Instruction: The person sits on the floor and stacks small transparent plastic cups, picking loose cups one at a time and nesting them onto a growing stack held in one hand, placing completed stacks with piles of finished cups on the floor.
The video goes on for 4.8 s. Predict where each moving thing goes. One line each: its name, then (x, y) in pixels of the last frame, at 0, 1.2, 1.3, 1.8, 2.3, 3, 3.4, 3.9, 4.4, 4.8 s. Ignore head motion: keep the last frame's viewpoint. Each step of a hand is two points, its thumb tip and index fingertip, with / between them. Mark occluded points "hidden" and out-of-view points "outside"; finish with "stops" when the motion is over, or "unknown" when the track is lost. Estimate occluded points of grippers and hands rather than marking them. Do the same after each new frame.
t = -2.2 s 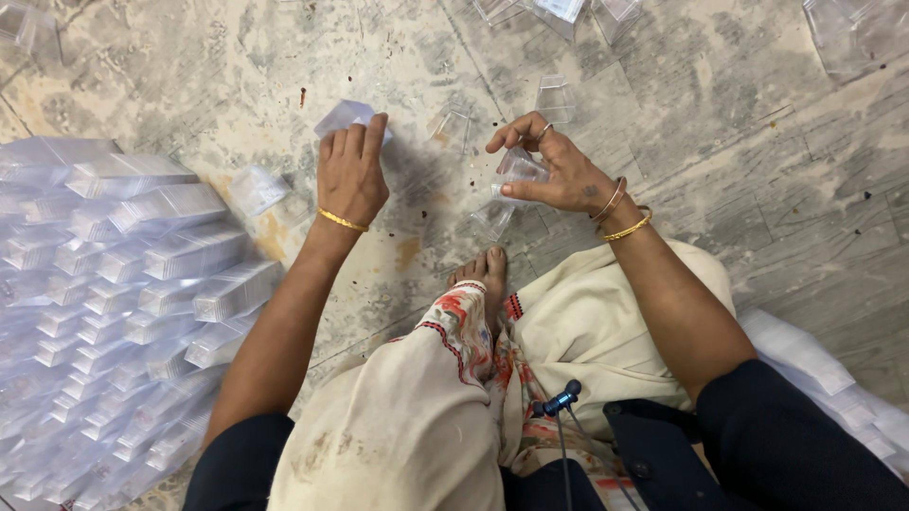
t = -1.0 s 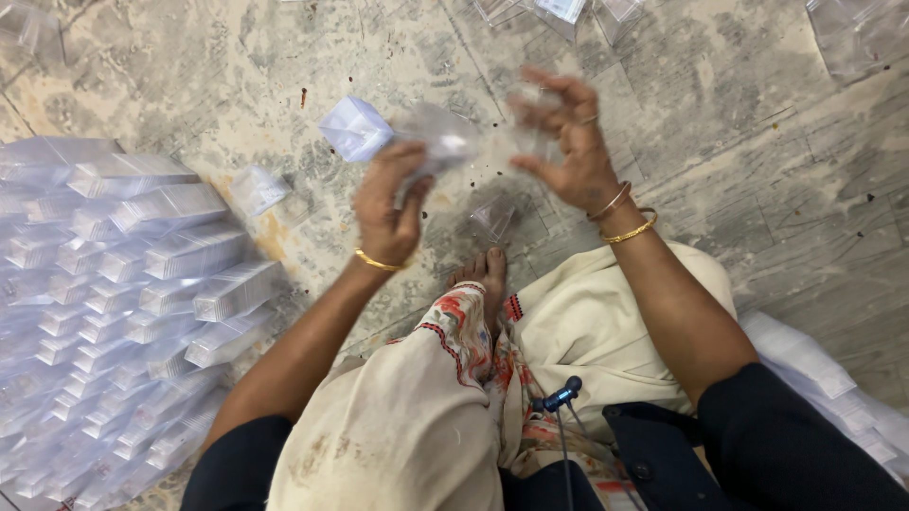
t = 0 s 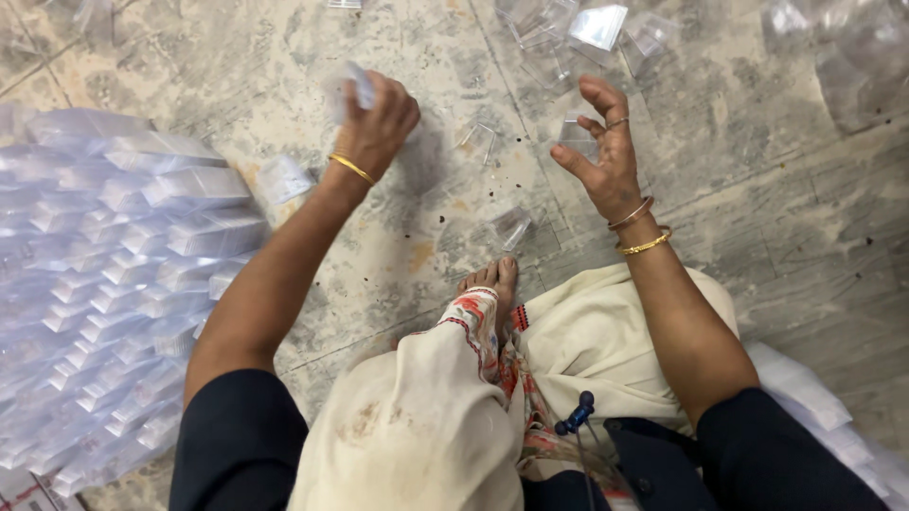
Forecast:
tall stack of clear plastic cups: (357, 91) (232, 268) (230, 273) (236, 278) stops
clear plastic cup, base of a nested stack: (574, 136) (574, 136) (574, 136) (574, 136) (575, 140) (567, 149) (529, 160) (515, 174) (523, 179) (529, 182)
clear plastic cup: (511, 230) (511, 230) (511, 230) (511, 230) (511, 230) (511, 230) (511, 230) (511, 230) (505, 241) (530, 186)
left hand: (391, 119)/(404, 93) (260, 224)/(190, 264) (258, 233)/(187, 276) (361, 186)/(323, 164) (498, 7)/outside (501, 111)/(508, 109) (504, 174)/(514, 157) (489, 186)/(494, 175) (257, 206)/(259, 204) (326, 166)/(310, 146)
right hand: (553, 153)/(585, 91) (620, 133)/(646, 91) (616, 142)/(640, 100) (617, 146)/(640, 111) (564, 161)/(587, 140) (556, 159)/(559, 142) (527, 194)/(518, 139) (514, 197)/(502, 148) (517, 257)/(493, 239) (518, 217)/(508, 165)

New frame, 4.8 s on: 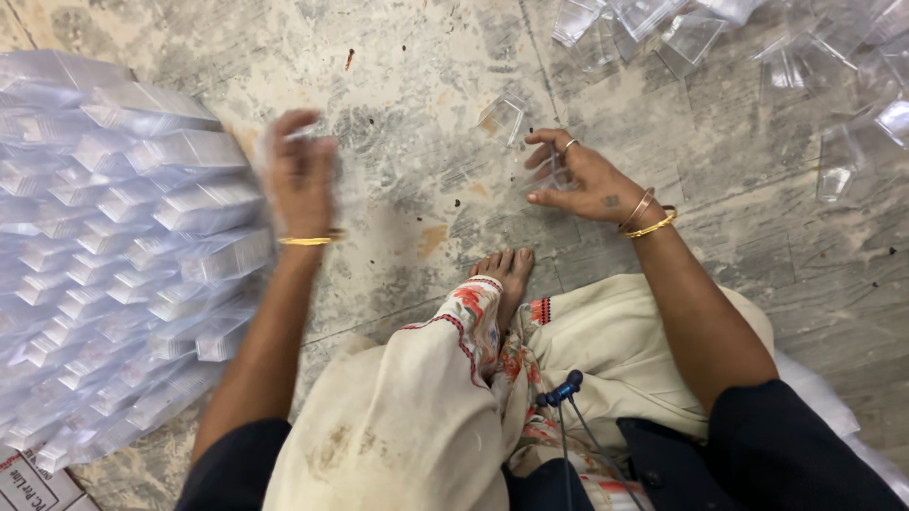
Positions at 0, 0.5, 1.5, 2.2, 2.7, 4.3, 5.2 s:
clear plastic cup, base of a nested stack: (554, 170) (570, 143) (575, 138) (613, 120) (764, 93) (641, 121) (586, 132)
short stack of clear plastic cups: hidden hidden hidden hidden hidden (537, 22) (582, 135)
left hand: (332, 138)/(315, 114) (487, 150)/(498, 119) (231, 138)/(234, 129) (299, 36)/(285, 19) (618, 79)/(668, 29) outside (579, 36)/outside
right hand: (534, 204)/(526, 147) (558, 154)/(561, 111) (566, 167)/(573, 98) (612, 138)/(625, 70) (793, 92)/(793, 47) (590, 139)/(642, 64) (562, 167)/(586, 103)

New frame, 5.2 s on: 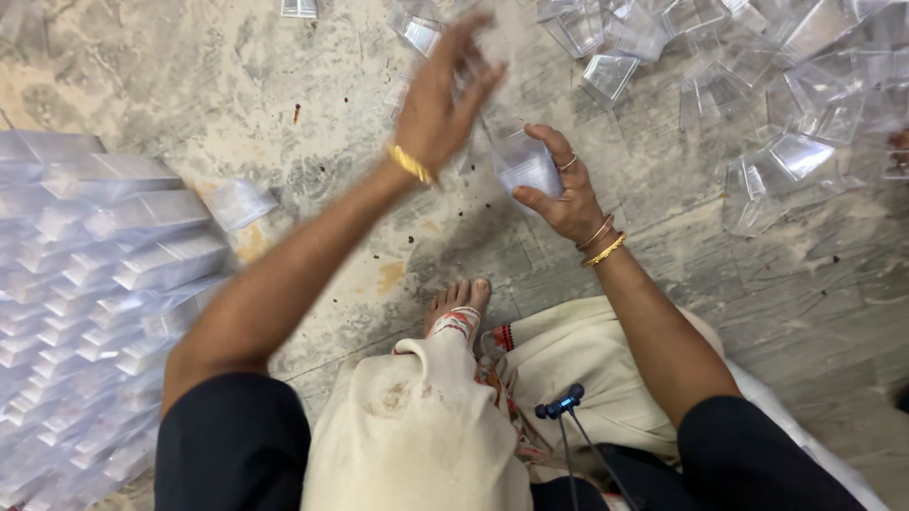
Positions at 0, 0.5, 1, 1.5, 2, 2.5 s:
clear plastic cup, base of a nested stack: (525, 166) (526, 177) (526, 164) (472, 193) (492, 206) (536, 212)
short stack of clear plastic cups: hidden hidden (421, 15) (457, 180) (474, 187) (524, 188)
right hand: (512, 197)/(527, 136) (510, 204)/(524, 137) (512, 192)/(529, 122) (481, 226)/(476, 147) (498, 205)/(485, 150) (533, 212)/(540, 151)

